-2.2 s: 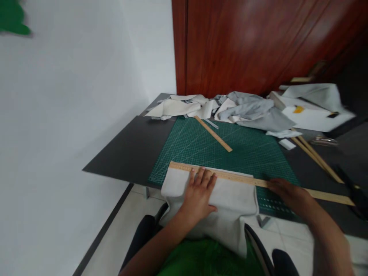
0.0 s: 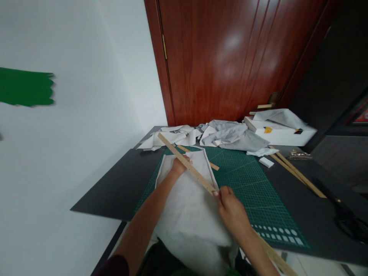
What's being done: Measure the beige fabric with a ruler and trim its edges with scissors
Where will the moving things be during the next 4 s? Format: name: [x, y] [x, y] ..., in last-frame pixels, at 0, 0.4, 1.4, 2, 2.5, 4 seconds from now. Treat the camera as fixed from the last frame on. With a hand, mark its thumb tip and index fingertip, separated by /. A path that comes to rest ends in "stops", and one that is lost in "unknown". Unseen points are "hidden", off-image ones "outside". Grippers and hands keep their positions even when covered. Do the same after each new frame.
beige fabric piece: hidden [184, 208] [202, 201] [206, 203] [193, 200] [196, 192]
long wooden ruler: [216, 193] [215, 205] [238, 180] [239, 180] [219, 195] [250, 218]
right hand: [219, 192]/[219, 199] [202, 202]/[209, 195] [220, 171]/[228, 171] [222, 168]/[228, 172] [212, 192]/[218, 197] [237, 216]/[230, 211]

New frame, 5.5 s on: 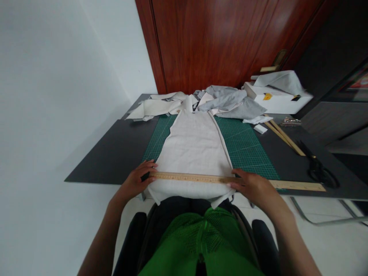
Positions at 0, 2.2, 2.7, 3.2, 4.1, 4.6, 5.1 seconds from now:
long wooden ruler: [237, 182] [237, 177] [236, 185] [245, 183] [242, 183] [236, 185] [238, 165]
left hand: [155, 178]/[157, 173] [158, 180]/[161, 168] [158, 191]/[162, 168] [157, 181]/[159, 168] [157, 180]/[159, 165] [156, 183]/[161, 173] [160, 159]/[161, 159]
right hand: [232, 185]/[231, 177] [237, 178]/[232, 176] unknown

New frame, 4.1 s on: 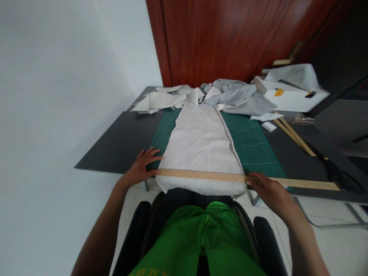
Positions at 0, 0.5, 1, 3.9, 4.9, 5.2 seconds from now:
long wooden ruler: [247, 179] [240, 180] [244, 162] [238, 178] [234, 178] [244, 178]
left hand: [162, 171]/[164, 157] [160, 174]/[165, 164] [165, 152]/[166, 152] [161, 159]/[165, 152] [158, 160]/[165, 155] [158, 159]/[165, 154]

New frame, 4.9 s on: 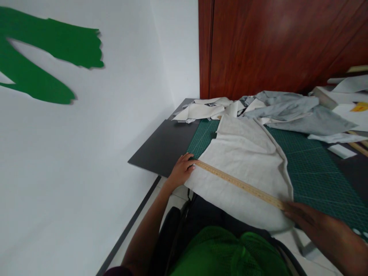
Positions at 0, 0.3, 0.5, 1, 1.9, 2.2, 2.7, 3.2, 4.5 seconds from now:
beige fabric piece: [244, 169] [244, 169] [244, 169] [244, 169] [244, 169] [245, 165] [247, 164] [254, 182] [245, 170]
long wooden ruler: [285, 206] [305, 210] [313, 211] [316, 211] [317, 212] [327, 218] [321, 213] [310, 204] [333, 160]
left hand: [192, 166]/[199, 162] [192, 165]/[198, 161] [192, 163]/[197, 160] [193, 163]/[196, 159] [193, 163]/[196, 159] [197, 169]/[196, 159] [206, 188]/[205, 187] [262, 241]/[252, 229] [250, 208]/[232, 172]

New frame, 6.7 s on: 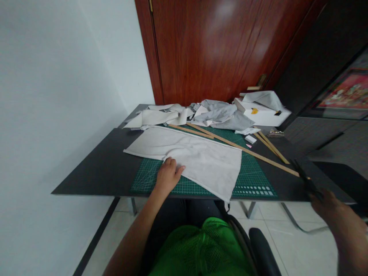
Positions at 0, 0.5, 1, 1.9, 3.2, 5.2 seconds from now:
beige fabric piece: [193, 157] [195, 160] [196, 162] [215, 166] [214, 160] [220, 162]
black tailor scissors: [309, 184] [297, 184] [280, 185] [206, 158] [229, 167] [225, 248]
left hand: [183, 167]/[178, 168] [184, 174]/[181, 168] [188, 179]/[181, 164] [194, 185]/[196, 169] [199, 183]/[207, 177] [196, 199]/[200, 202]

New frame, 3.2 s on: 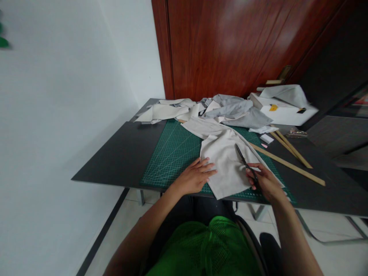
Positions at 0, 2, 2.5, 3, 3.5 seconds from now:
beige fabric piece: [225, 157] [232, 159] stops
black tailor scissors: [247, 166] [234, 248] [236, 248] [226, 244] [225, 243]
left hand: [209, 180]/[217, 174] [205, 196]/[209, 199] stops
right hand: [244, 169]/[247, 166] outside/[239, 263] outside/[231, 245] [229, 265]/[216, 237] [227, 263]/[215, 238]

